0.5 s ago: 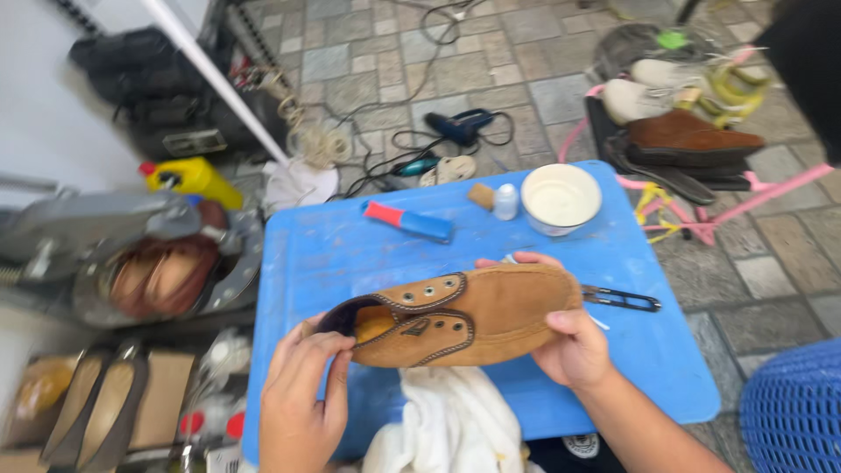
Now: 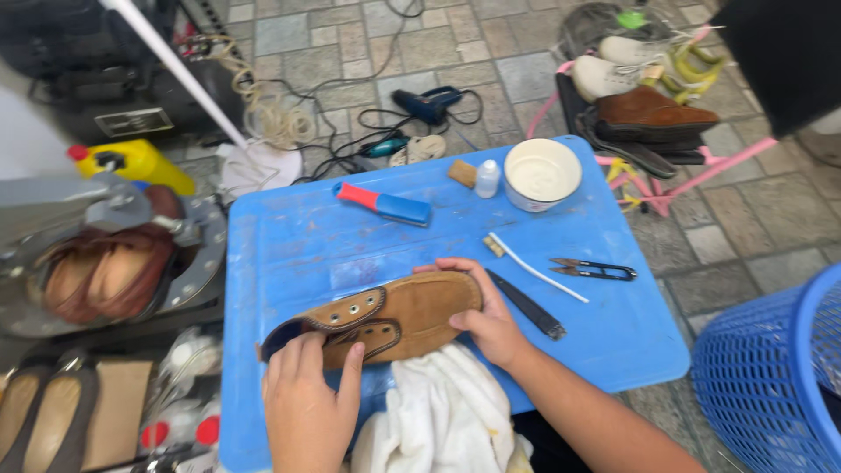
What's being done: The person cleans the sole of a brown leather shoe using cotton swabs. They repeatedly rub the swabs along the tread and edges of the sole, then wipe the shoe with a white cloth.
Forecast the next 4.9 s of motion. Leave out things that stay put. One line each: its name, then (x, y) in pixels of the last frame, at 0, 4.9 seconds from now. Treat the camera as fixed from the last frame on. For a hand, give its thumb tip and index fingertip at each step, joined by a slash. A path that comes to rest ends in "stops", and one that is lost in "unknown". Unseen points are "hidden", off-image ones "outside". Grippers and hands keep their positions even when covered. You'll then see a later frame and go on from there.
tan leather shoe: (381, 319) (412, 300)
pair of dark worn insoles: (628, 151) (697, 133)
right hand: (455, 323)/(439, 264) (740, 192)/(750, 171)

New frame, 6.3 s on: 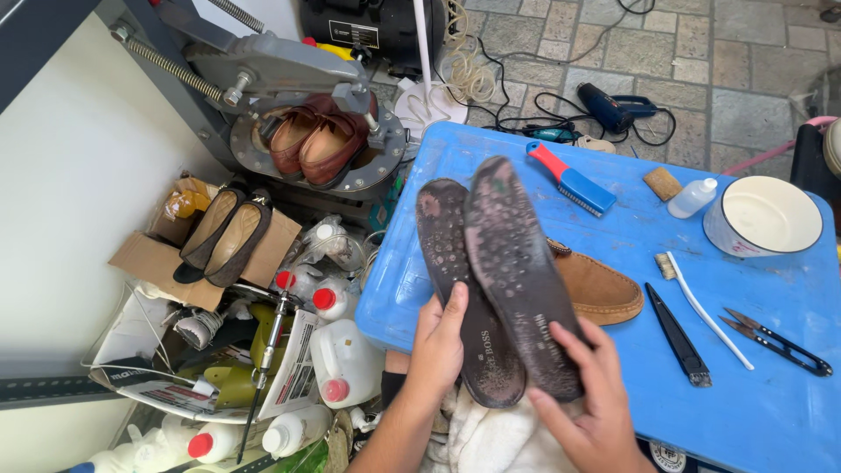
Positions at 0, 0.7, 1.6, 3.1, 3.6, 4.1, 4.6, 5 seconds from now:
tan leather shoe: (591, 285) (591, 285) (591, 285) (567, 282) (578, 266) (594, 282) stops
pair of dark worn insoles: (497, 282) (278, 298) (242, 341) (262, 354) stops
left hand: (458, 289)/(480, 280) (269, 311)/(258, 290) (215, 365)/(213, 344) (516, 240)/(515, 253) (498, 259)/(501, 237) (541, 339)/(513, 280) (539, 342)/(510, 285) (542, 344)/(518, 273)
right hand: (533, 392)/(558, 328) (481, 407)/(476, 357) (475, 403)/(470, 373) (628, 330)/(690, 275) (638, 263)/(625, 250) (635, 289)/(648, 247) (641, 284)/(659, 251) (619, 300)/(646, 248)

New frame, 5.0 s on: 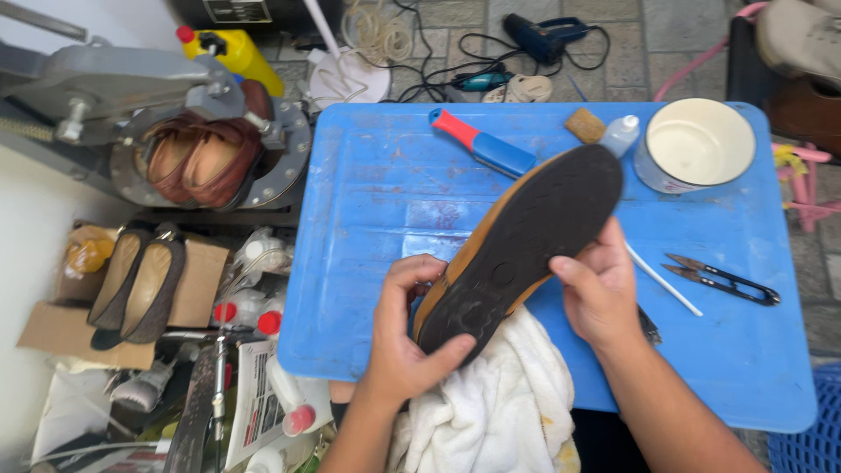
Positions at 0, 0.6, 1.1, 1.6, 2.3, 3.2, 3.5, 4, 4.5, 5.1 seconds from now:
tan leather shoe: (516, 252) (386, 192) (433, 173) (424, 175) (450, 182) (457, 184) (434, 180) (433, 181) (469, 153) (417, 215)
left hand: (473, 332)/(433, 260) (364, 190)/(391, 153) (424, 190)/(427, 161) (418, 199)/(419, 170) (443, 217)/(440, 181) (449, 212)/(444, 178) (420, 194)/(421, 162) (427, 203)/(423, 167) (461, 188)/(442, 171) (451, 255)/(443, 229)
right hand: (552, 263)/(576, 197) (510, 260)/(504, 231) (456, 300)/(460, 231) (459, 299)/(465, 253) (479, 270)/(499, 224) (483, 265)/(508, 225) (480, 273)/(487, 217) (478, 288)/(490, 228) (488, 289)/(487, 216) (506, 239)/(503, 217)

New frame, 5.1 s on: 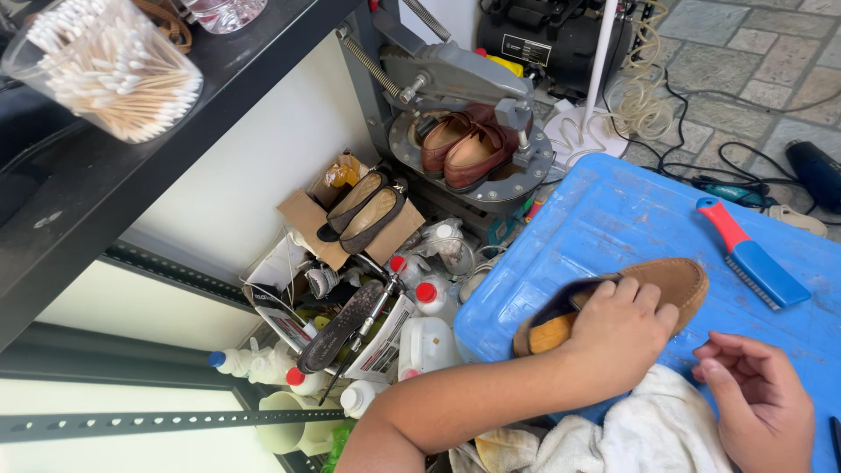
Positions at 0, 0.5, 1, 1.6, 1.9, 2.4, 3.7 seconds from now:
tan leather shoe: (631, 292) (631, 322) stops
clear tub of cotton swabs: (108, 66) (128, 53) (420, 120) (696, 214) (706, 225) stops
left hand: (651, 348)/(658, 319) (210, 87)/(43, 62) (498, 198)/(423, 146) (657, 246)/(644, 204) (648, 233)/(662, 221) (669, 224)/(658, 216) (683, 188)/(678, 155)
right hand: (709, 365)/(717, 343) (705, 362)/(715, 337) (713, 361)/(722, 339) (728, 362)/(733, 345) (721, 364)/(727, 349) (722, 362)/(726, 349) outside

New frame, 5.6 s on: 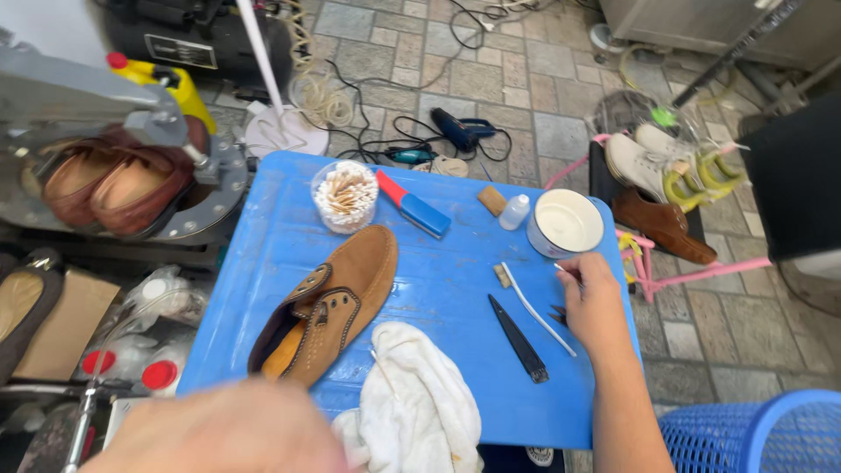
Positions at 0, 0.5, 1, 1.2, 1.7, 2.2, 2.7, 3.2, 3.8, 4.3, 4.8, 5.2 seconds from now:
tan leather shoe: (328, 309) (350, 293) (363, 313) (371, 301) (372, 311) (397, 293) (418, 276) (413, 286) (418, 287) stops
cotton swab: (561, 268) (551, 286) (593, 230) (579, 230) (581, 236) (587, 238) (617, 240) (455, 294) (437, 304) (435, 316) (436, 309) (439, 307)
left hand: outside/(327, 468) (349, 335)/(305, 320) (343, 328)/(331, 286) (341, 303)/(340, 274) (352, 302)/(341, 283) (407, 314)/(387, 281) (411, 245)/(417, 222) (406, 254)/(411, 234) (409, 256)/(412, 242) (409, 255)/(411, 243) (410, 257)/(412, 246) (412, 261)/(414, 248)
right hand: (560, 273)/(564, 266) (554, 293)/(552, 281) (605, 226)/(612, 225) (584, 226)/(594, 226) (580, 241)/(587, 239) (589, 242)/(595, 240) (630, 237)/(634, 246) (463, 296)/(465, 287) (442, 312)/(448, 303) (437, 322)/(446, 317) (438, 314)/(443, 309) (441, 312)/(447, 306)

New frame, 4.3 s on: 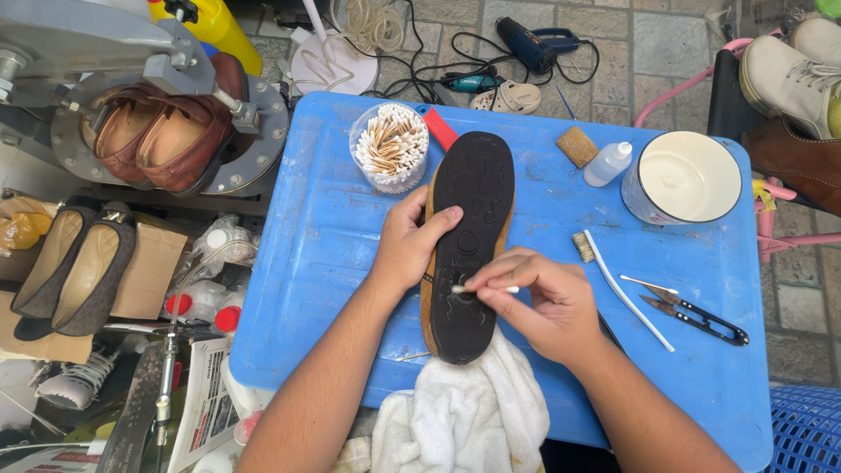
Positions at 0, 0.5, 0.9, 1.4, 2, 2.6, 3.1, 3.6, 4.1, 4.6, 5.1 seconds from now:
cotton swab: (485, 289) (486, 281) (490, 278) (489, 280) (487, 275) (482, 287) (514, 306) (500, 306) (488, 306) (503, 305) (505, 273)
right hand: (487, 295)/(498, 292) (488, 286)/(494, 282) (492, 284)/(500, 278) (491, 287)/(501, 283) (489, 279)/(496, 273) (484, 289)/(491, 284) (513, 313)/(545, 311) (498, 314)/(534, 315) (493, 316)/(528, 314) (504, 310)/(535, 310) (508, 278)/(519, 275)

